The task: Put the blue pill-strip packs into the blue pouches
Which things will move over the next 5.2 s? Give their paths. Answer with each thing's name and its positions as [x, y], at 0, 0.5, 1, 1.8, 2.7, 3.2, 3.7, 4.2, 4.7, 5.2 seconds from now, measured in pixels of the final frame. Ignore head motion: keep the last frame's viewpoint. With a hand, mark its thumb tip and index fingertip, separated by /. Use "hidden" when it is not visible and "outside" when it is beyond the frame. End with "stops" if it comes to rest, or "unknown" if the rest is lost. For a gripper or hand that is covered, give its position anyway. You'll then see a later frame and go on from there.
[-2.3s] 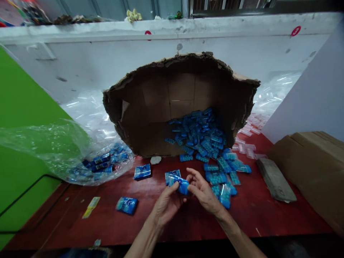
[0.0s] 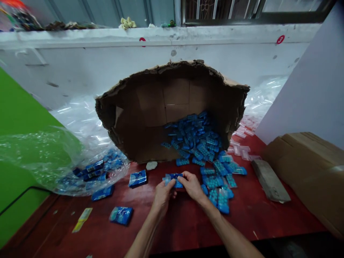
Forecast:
blue pouch: [176, 181] [178, 179] [178, 185] [176, 188] [177, 188] [175, 189] [179, 191] [178, 192] [180, 194] [180, 195]
blue pill-strip pack: hidden hidden [193, 184] [196, 183] [193, 182] [192, 185] [192, 191] [186, 194] hidden hidden
left hand: [176, 180]/[174, 184] [180, 178]/[181, 182] [175, 182]/[175, 190] [174, 186]/[175, 191] [173, 188]/[175, 194] [171, 188]/[173, 194] [173, 189]/[175, 192] [178, 191]/[181, 191] [182, 194]/[187, 189] [183, 197]/[187, 190]
right hand: [179, 177]/[180, 182] [184, 174]/[184, 181] [197, 189]/[192, 177] [200, 181]/[197, 171] [190, 185]/[192, 177] [195, 186]/[190, 180] [193, 195]/[186, 187] [187, 195]/[185, 188] [190, 195]/[184, 179] [189, 196]/[184, 180]

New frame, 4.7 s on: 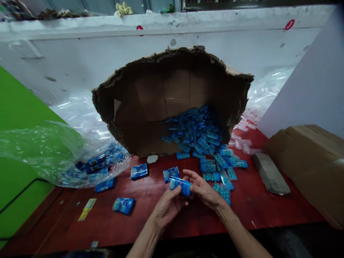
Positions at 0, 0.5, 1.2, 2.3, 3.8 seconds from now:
blue pouch: [180, 186] [180, 187] [114, 191] stops
blue pouch: [171, 174] [171, 174] [170, 176] [180, 171] [181, 180]
left hand: [182, 186]/[187, 181] [183, 189]/[186, 183] [145, 194]/[149, 192] [182, 169]/[181, 172] [178, 178]/[180, 183]
right hand: [190, 187]/[184, 172] [189, 188]/[184, 173] [176, 174]/[174, 174] [184, 167]/[185, 172] [182, 174]/[182, 167]

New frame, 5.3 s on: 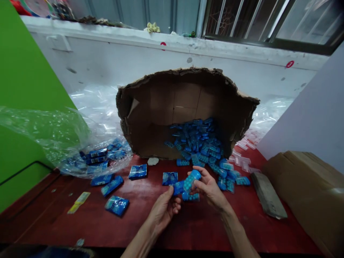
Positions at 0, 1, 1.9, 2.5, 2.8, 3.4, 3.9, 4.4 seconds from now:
blue pouch: [178, 188] [181, 188] [181, 192] [124, 186] stops
blue pill-strip pack: [191, 180] [189, 190] hidden hidden hidden hidden hidden hidden
blue pouch: [170, 178] [170, 178] [170, 178] [170, 178] [168, 179] [170, 179] [173, 183] [178, 185]
left hand: [174, 187]/[177, 196] [175, 185]/[182, 191] [183, 194]/[190, 189] [128, 191]/[137, 186] [163, 186]/[163, 186] [169, 179]/[167, 180] [174, 179]/[173, 182] [178, 183]/[178, 187]
right hand: [194, 182]/[195, 169] [191, 192]/[190, 181] [186, 209]/[185, 177] [177, 181]/[175, 178] [176, 177]/[173, 179] [173, 178]/[172, 177] [175, 178]/[175, 183] [179, 180]/[182, 189]

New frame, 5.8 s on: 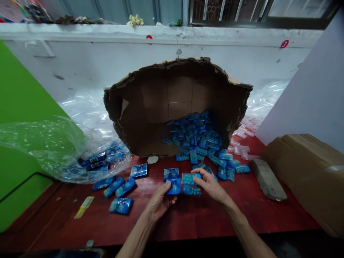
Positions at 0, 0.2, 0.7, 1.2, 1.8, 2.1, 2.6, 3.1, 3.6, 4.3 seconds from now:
blue pouch: [173, 187] [177, 188] [181, 184] [176, 181] [171, 181] [171, 182] [173, 183] [173, 184] [171, 183] [174, 185]
blue pill-strip pack: [191, 178] [193, 171] [198, 169] [189, 174] [190, 173] [189, 177] [185, 183] [185, 185] [184, 189] hidden
left hand: [173, 183]/[173, 187] [175, 181]/[175, 189] [178, 181]/[178, 186] [171, 180]/[171, 187] [167, 181]/[168, 188] [168, 182]/[169, 188] [169, 183]/[170, 189] [167, 182]/[170, 188] [171, 183]/[175, 184] [175, 186]/[181, 188]
right hand: [193, 178]/[191, 175] [194, 173]/[194, 171] [182, 178]/[183, 171] [190, 177]/[189, 170] [192, 179]/[190, 170] [192, 183]/[188, 175] [194, 189]/[188, 184] [192, 192]/[186, 187] [186, 196]/[178, 186] [184, 193]/[182, 173]

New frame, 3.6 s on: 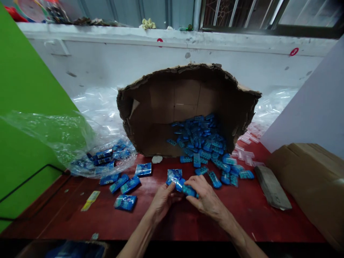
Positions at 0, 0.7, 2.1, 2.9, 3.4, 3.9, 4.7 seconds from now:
blue pouch: [176, 183] [179, 185] [143, 184] [138, 189] stops
blue pouch: hidden hidden [140, 171] [175, 176] [177, 178] [181, 182] [188, 185]
left hand: [176, 183]/[179, 185] [180, 186]/[185, 188] [146, 189]/[144, 179] [169, 180]/[169, 171] [173, 179]/[173, 171] [181, 184]/[183, 186] [185, 182]/[186, 185]
right hand: [189, 196]/[182, 186] [188, 194]/[187, 174] [146, 174]/[142, 172] [179, 176]/[177, 176] [179, 173]/[178, 174] [184, 183]/[184, 176] [190, 177]/[193, 186]

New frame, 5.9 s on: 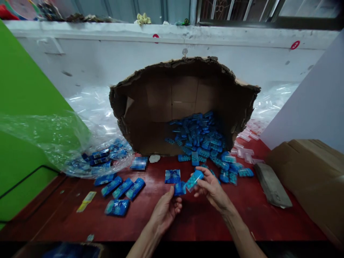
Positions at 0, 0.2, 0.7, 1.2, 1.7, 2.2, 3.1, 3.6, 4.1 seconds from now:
blue pouch: [180, 188] [180, 190] [181, 188] [179, 182] [179, 180] [178, 180] [179, 181] stops
left hand: [174, 187]/[177, 193] [174, 188]/[177, 194] [174, 186]/[177, 191] [173, 179]/[175, 185] [174, 178]/[176, 183] [174, 178]/[176, 183] [175, 179]/[178, 185] stops
right hand: [199, 181]/[198, 169] [201, 182]/[200, 169] [199, 186]/[201, 173] [198, 185]/[203, 173] [197, 186]/[204, 175] [197, 185]/[203, 175] [199, 188]/[205, 177] [197, 190]/[202, 180] [197, 192]/[202, 180]

